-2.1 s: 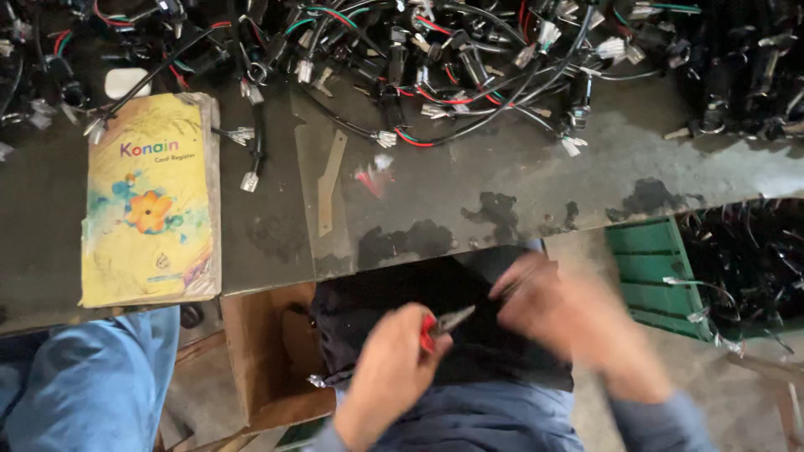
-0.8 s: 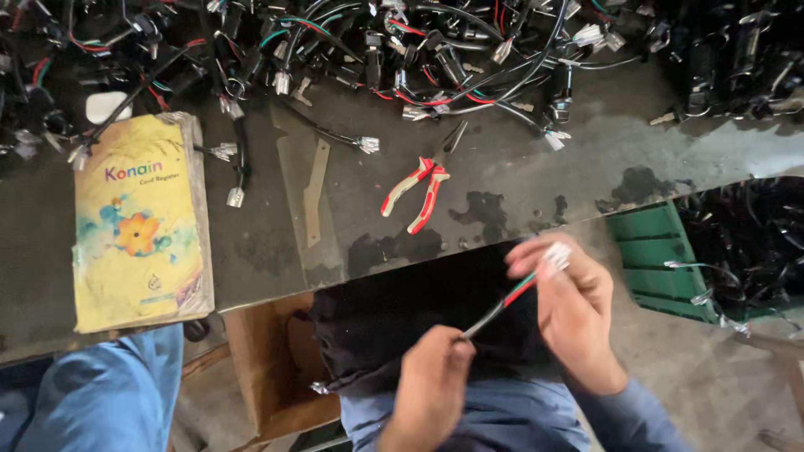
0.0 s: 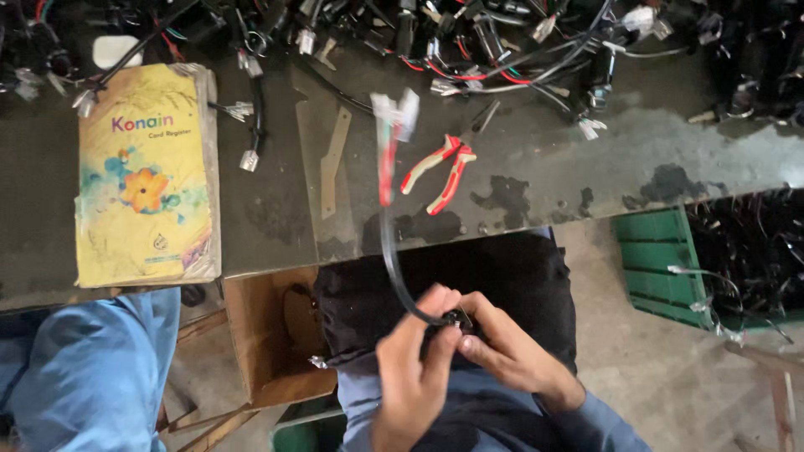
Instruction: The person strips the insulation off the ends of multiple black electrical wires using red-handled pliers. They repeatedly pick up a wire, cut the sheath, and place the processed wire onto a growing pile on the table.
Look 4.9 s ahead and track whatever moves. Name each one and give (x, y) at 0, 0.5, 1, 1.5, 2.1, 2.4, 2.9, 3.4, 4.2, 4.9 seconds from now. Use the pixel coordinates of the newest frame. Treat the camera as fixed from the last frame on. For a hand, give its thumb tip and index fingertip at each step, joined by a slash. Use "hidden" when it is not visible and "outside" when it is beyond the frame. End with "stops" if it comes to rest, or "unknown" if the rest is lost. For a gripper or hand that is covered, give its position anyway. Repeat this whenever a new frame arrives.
red-handled pliers: (451, 154) (451, 154) (451, 154) (451, 154) (451, 154) (451, 154) (450, 359) (465, 309) (463, 313) (461, 318)
black wire with key switch: (402, 289) (400, 291) (391, 315) (393, 304) (396, 297) (484, 265) (473, 266) (472, 256) (442, 243) (424, 259)
left hand: (444, 323)/(430, 293) (446, 328)/(427, 296) (469, 345)/(467, 309) (452, 333)/(453, 315) (470, 330)/(476, 317) (486, 292)/(464, 232) (475, 364)/(462, 355) (476, 328)/(468, 306) (472, 327)/(459, 307) (467, 329)/(459, 313)
right hand: (458, 343)/(451, 318) (460, 347)/(457, 310) (466, 350)/(467, 318) (461, 341)/(466, 316) (470, 346)/(472, 330) (527, 330)/(521, 293) (509, 328)/(497, 299) (500, 306)/(495, 264) (491, 306)/(496, 269) (478, 317)/(486, 289)

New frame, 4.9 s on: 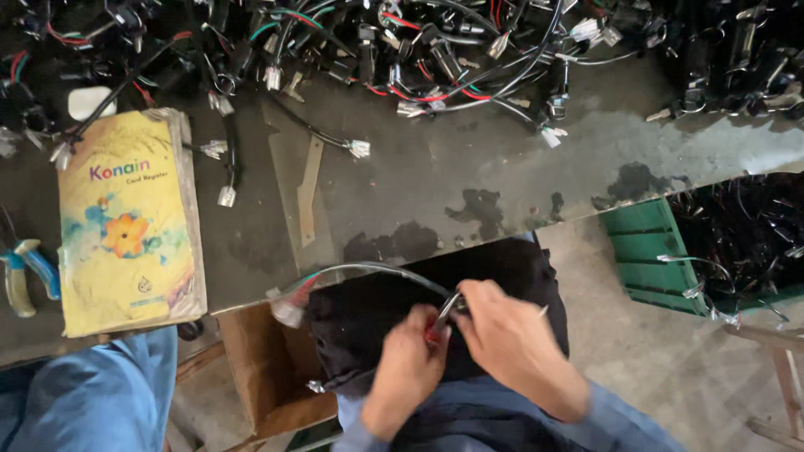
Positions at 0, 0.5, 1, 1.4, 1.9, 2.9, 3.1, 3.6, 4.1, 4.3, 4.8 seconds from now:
red-handled pliers: (438, 325) (424, 270) (401, 177) stops
black wire with key switch: hidden hidden hidden (440, 297) (487, 296) (383, 278) (406, 279) (400, 278) (374, 302) (370, 303) (462, 261)
black wire with key switch: hidden hidden (503, 45) (507, 187) stops
left hand: (448, 335)/(438, 320) (437, 194)/(418, 141) (415, 121)/(422, 81) (407, 333)/(411, 325) (444, 330)/(448, 325) (408, 295)/(401, 283) (425, 305)/(412, 291) (435, 323)/(416, 293) (450, 328)/(449, 307) (446, 333)/(448, 312) (461, 297)/(436, 239)
right hand: (453, 322)/(458, 295) (556, 257)/(596, 231) (502, 287)/(504, 266) (507, 232)/(492, 199) (467, 298)/(448, 311) (443, 335)/(441, 314) (446, 333)/(442, 311) (449, 338)/(439, 313) (445, 339)/(450, 312) (446, 331)/(454, 311) (493, 309)/(480, 285)

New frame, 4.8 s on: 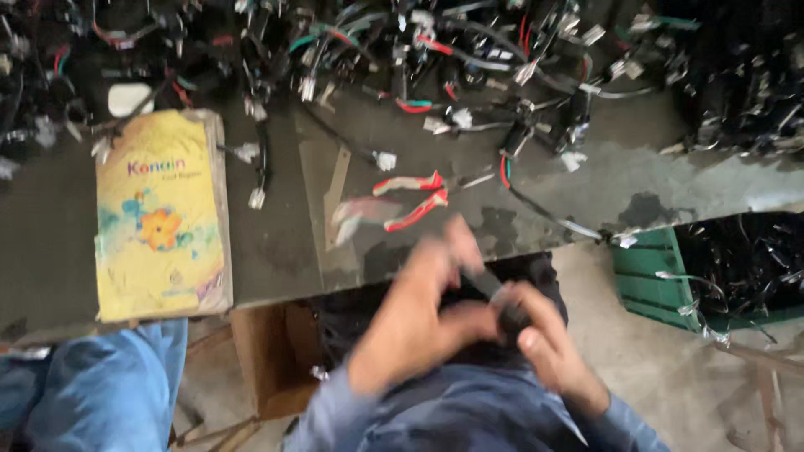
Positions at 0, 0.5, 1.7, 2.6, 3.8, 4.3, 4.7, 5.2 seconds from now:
red-handled pliers: (427, 193) (446, 371) (454, 325) (421, 310) (375, 231) stops
black wire with key switch: (477, 276) (454, 276) (425, 263) (725, 176) hidden hidden hidden hidden
black wire with key switch: (529, 205) (529, 205) (529, 205) (529, 205) (522, 319) (391, 301) (407, 299) (412, 302)
left hand: (477, 315)/(455, 255) (461, 375)/(453, 359) (468, 336)/(453, 321) (427, 323)/(412, 301) (487, 350)/(484, 356) (402, 327)/(421, 318) (448, 338)/(433, 316) (465, 346)/(456, 315)
right hand: (508, 328)/(494, 301) (490, 348)/(481, 320) (476, 320)/(481, 293) (619, 254)/(636, 227) (555, 266)/(533, 280) (459, 356)/(455, 334) (459, 351)/(458, 320) (465, 349)/(463, 317)

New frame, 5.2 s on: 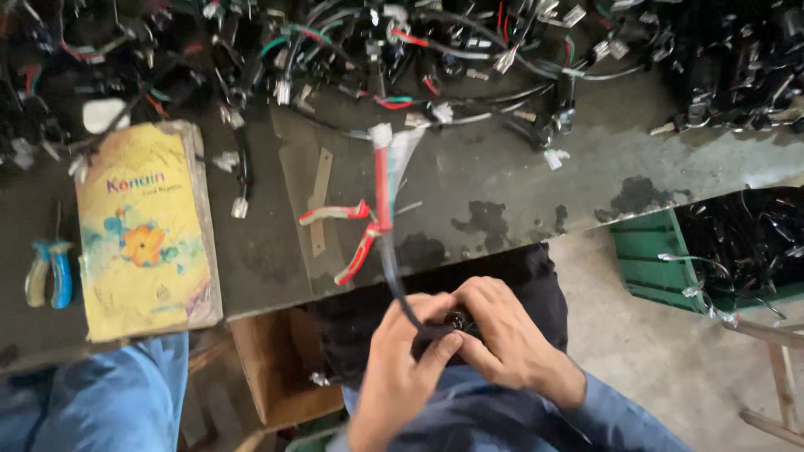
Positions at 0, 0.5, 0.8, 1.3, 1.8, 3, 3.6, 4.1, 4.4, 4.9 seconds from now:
red-handled pliers: (363, 225) (363, 225) (363, 225) (435, 345) (437, 338) (442, 337) (447, 335) (454, 346) (450, 347) (402, 193)
black wire with key switch: (400, 295) (399, 299) (446, 297) (432, 259) (425, 258) (430, 258) (427, 263) (394, 314) (428, 290) hidden
left hand: (455, 337)/(445, 306) (448, 353)/(453, 336) (452, 357)/(421, 311) (446, 353)/(439, 334) (449, 353)/(440, 327) (452, 352)/(439, 334) (456, 347)/(443, 327) (455, 347)/(451, 322) (460, 351)/(448, 336) (410, 229)/(387, 184)
right hand: (456, 339)/(454, 308) (461, 353)/(461, 347) (475, 350)/(467, 320) (475, 336)/(467, 301) (466, 324)/(459, 287) (467, 326)/(461, 301) (471, 322)/(474, 288) (486, 377)/(476, 348) (470, 341)/(472, 315) (516, 291)/(540, 263)

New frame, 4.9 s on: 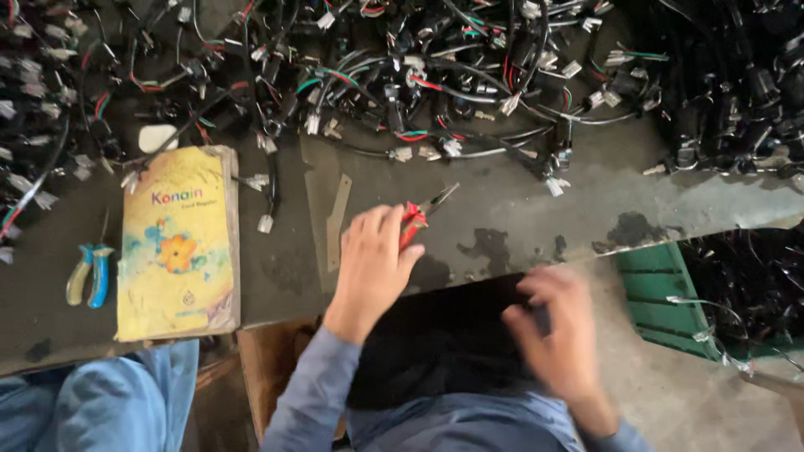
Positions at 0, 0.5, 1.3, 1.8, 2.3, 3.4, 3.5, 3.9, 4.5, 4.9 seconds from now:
bunch of black wires with key switches: hidden (352, 139) (295, 161) (296, 186) (202, 232) (255, 6) (257, 19) (278, 31) outside outside
left hand: (421, 250)/(402, 208) (358, 148)/(361, 136) (319, 161)/(331, 170) (300, 169)/(264, 160) (222, 212)/(228, 200) outside (238, 4)/(246, 1) (255, 27)/(268, 11) outside outside
right hand: (516, 311)/(539, 284) (506, 203)/(520, 190) (499, 200)/(512, 194) (495, 203)/(508, 198) (495, 202)/(507, 196) (497, 195)/(508, 188) stops

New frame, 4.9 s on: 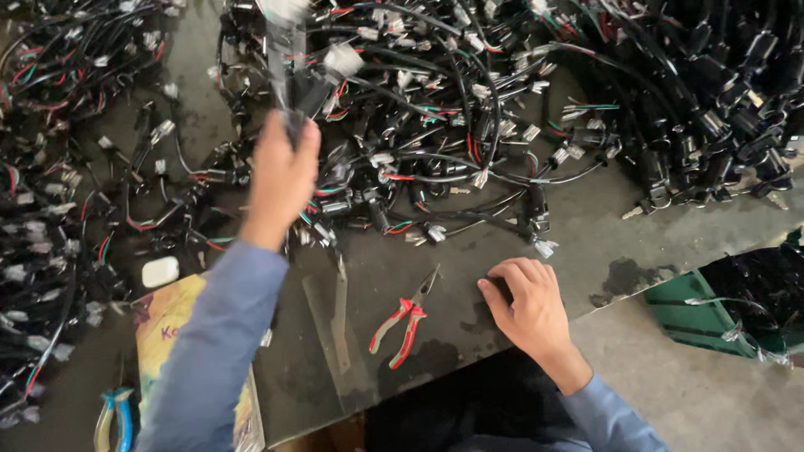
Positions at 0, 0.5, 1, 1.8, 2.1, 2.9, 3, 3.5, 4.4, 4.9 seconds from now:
bunch of black wires with key switches: (297, 123) (244, 78) (156, 119) (331, 157) (332, 159) (288, 213) (350, 226) (245, 220) (384, 248) (395, 256)
black wire with key switch: hidden hidden hidden hidden hidden (435, 312) (416, 352) stops
left hand: (311, 121)/(302, 124) (262, 86)/(252, 76) (178, 71)/(169, 71) (337, 178)/(319, 145) (343, 177)/(324, 142) (310, 226)/(281, 188) (359, 232)/(327, 198) (296, 229)/(273, 179) (379, 258)/(375, 236) (376, 266)/(370, 231)
right hand: (482, 282)/(493, 275) (483, 279)/(494, 270) (484, 278)/(496, 271) (487, 281)/(498, 274) (487, 282)/(499, 276) (486, 284)/(498, 276) (486, 284)/(498, 274) (487, 287)/(505, 251) (407, 242)/(397, 203) (408, 247)/(395, 228)

